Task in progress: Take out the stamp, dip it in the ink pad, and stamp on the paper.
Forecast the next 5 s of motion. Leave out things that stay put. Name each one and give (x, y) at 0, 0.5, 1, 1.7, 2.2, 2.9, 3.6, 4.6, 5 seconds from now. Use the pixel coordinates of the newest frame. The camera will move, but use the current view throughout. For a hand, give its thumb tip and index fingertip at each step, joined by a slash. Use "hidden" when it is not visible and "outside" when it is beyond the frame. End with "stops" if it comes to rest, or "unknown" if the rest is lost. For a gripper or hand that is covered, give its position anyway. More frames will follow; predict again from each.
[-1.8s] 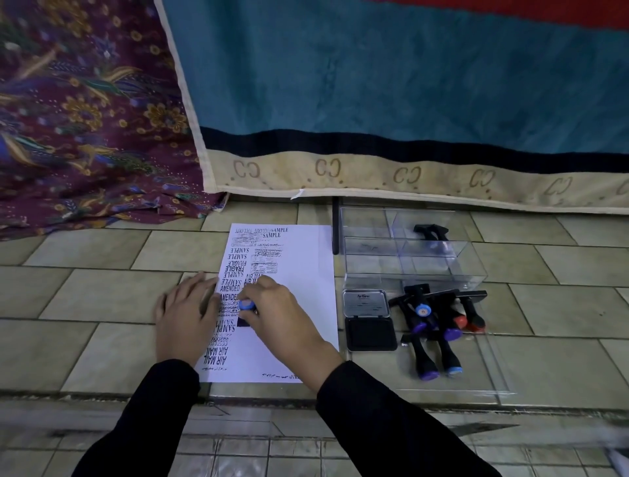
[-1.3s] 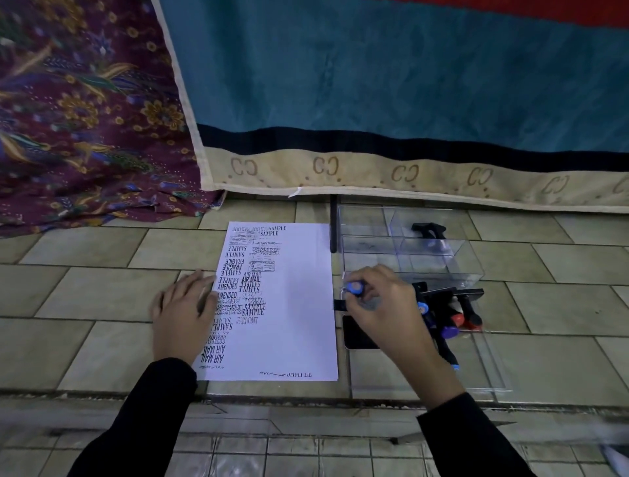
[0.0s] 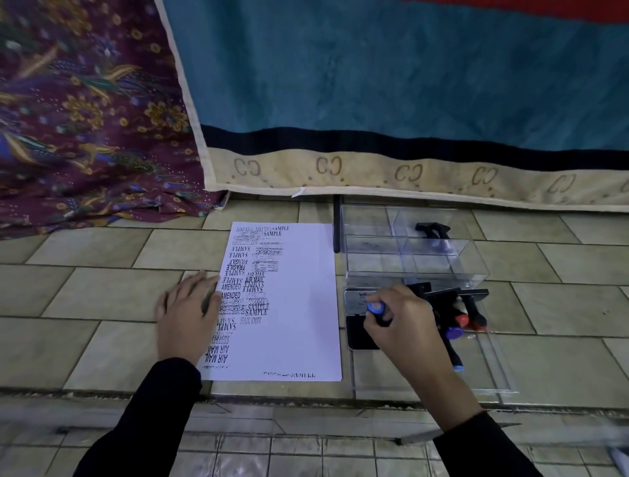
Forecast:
black stamp with light blue cap: (376, 314) (248, 312) (243, 319) (242, 318) (329, 267) (459, 308) (436, 315) stops
black stamp with purple cap: (427, 230) (427, 230) (427, 230) (427, 230) (427, 230) (427, 230) (427, 230) (426, 222) (393, 253)
right hand: (373, 316)/(367, 306) (245, 306)/(243, 297) (240, 311)/(242, 305) (245, 307)/(246, 305) (334, 276)/(337, 261) (452, 318)/(461, 312) (451, 263)/(453, 261) (421, 224)/(435, 227) (396, 251)/(392, 239)

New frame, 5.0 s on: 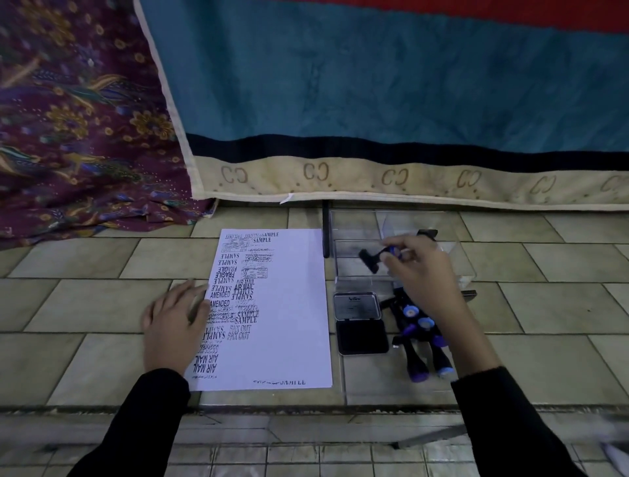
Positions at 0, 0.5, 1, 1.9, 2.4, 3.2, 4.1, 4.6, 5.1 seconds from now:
black stamp with purple cap: (379, 257) (369, 318) (362, 321) (230, 331) (227, 336) (243, 324) (362, 325) (362, 322) (273, 336)
right hand: (383, 255)/(379, 243) (362, 324)/(358, 305) (356, 326)/(351, 311) (228, 323)/(229, 316) (225, 331)/(225, 323) (241, 319)/(239, 302) (355, 328)/(350, 313) (356, 324)/(353, 308) (271, 334)/(272, 316)

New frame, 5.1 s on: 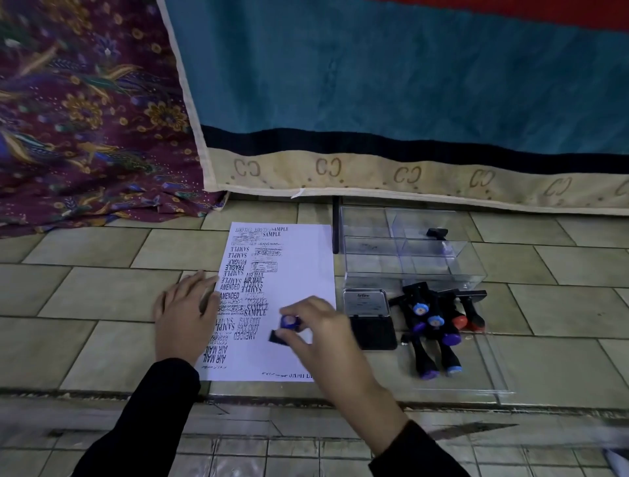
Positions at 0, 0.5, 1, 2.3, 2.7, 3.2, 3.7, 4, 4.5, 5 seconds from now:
black stamp with purple cap: (285, 329) (236, 334) (234, 339) (435, 284) (481, 345) (477, 352) (474, 359) stops
black FRAGILE stamp with dark blue cap: (437, 234) (437, 234) (437, 234) (437, 234) (437, 234) (437, 234) (437, 234) (437, 234) (424, 229) (411, 224)
right hand: (282, 327)/(283, 309) (232, 329)/(232, 315) (233, 333)/(235, 326) (426, 295)/(438, 295) (469, 354)/(486, 353) (461, 358)/(483, 358) (453, 254)/(459, 252) (436, 231)/(443, 238) (436, 228)/(441, 231) (416, 229)/(416, 212)

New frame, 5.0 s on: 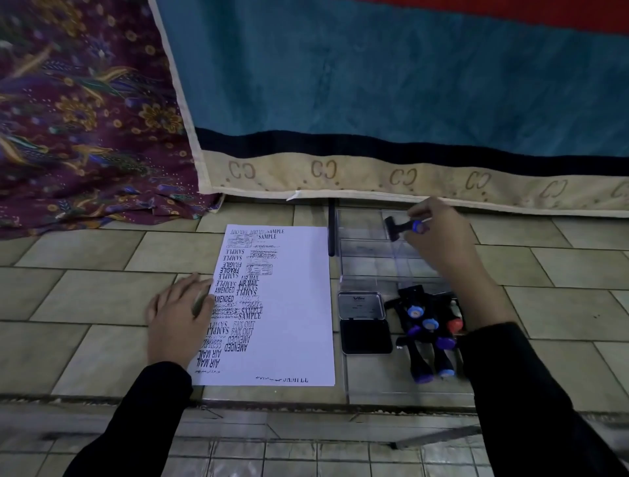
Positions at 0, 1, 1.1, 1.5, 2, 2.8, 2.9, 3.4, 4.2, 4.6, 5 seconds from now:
black FRAGILE stamp with dark blue cap: (406, 227) (367, 320) (367, 316) (278, 336) (230, 344) (330, 293) (351, 302) (365, 319) (364, 322) (296, 329) (230, 350)
right hand: (411, 232)/(411, 214) (366, 319)/(352, 299) (365, 314)/(353, 295) (281, 335)/(278, 321) (226, 341)/(229, 327) (331, 291)/(333, 281) (352, 302)/(353, 291) (360, 323)/(360, 311) (362, 326)/(367, 323) (295, 334)/(296, 327) (228, 347)/(231, 341)

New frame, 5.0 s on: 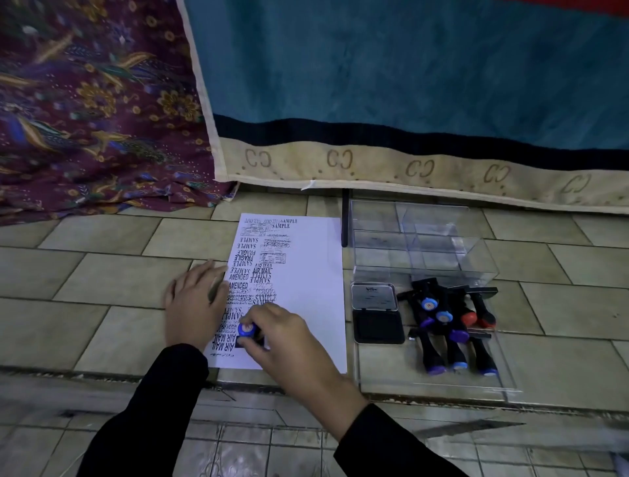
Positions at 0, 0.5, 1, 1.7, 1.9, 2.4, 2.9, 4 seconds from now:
black FRAGILE stamp with dark blue cap: (246, 334) (242, 340) (243, 337) (463, 295) (494, 317) (510, 349) (506, 350) (484, 354)
right hand: (244, 331)/(247, 326) (241, 334)/(243, 328) (242, 334)/(244, 330) (460, 304)/(468, 291) (492, 328)/(504, 319) (500, 361)/(511, 351) (494, 333)/(495, 321) (398, 289)/(386, 287)

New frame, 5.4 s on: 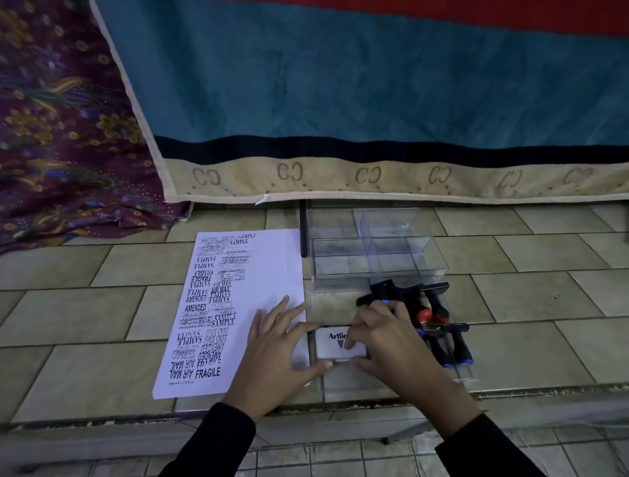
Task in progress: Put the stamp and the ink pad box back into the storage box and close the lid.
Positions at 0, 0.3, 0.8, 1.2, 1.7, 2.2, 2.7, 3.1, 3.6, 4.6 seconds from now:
black stamp with light blue cap: (399, 312) (399, 312) (399, 312) (399, 312) (399, 312) (399, 312) (401, 309) (409, 297) (362, 212) (347, 234)
Artline ink pad box: (340, 343) (341, 343) (342, 328) (340, 252) (337, 266) stops
black stamp with blue cap and orange label: (386, 292) (386, 292) (386, 292) (386, 292) (386, 292) (386, 292) (386, 301) (389, 296) (328, 202) hidden
left hand: (333, 361)/(323, 323) (333, 362)/(324, 321) (290, 314)/(284, 294) (283, 321)/(281, 300) (284, 321)/(282, 300) (277, 306)/(278, 292) (391, 309)/(391, 283) (393, 299)/(386, 282) (330, 199)/(324, 196) (309, 225)/(312, 222)
right hand: (355, 372)/(350, 352) (345, 357)/(334, 322) (346, 342)/(337, 306) (342, 264)/(339, 240) (343, 280)/(338, 260) (359, 256)/(353, 249) (389, 324)/(401, 301) (405, 304)/(408, 292) (372, 212)/(375, 206) (353, 226)/(349, 222)

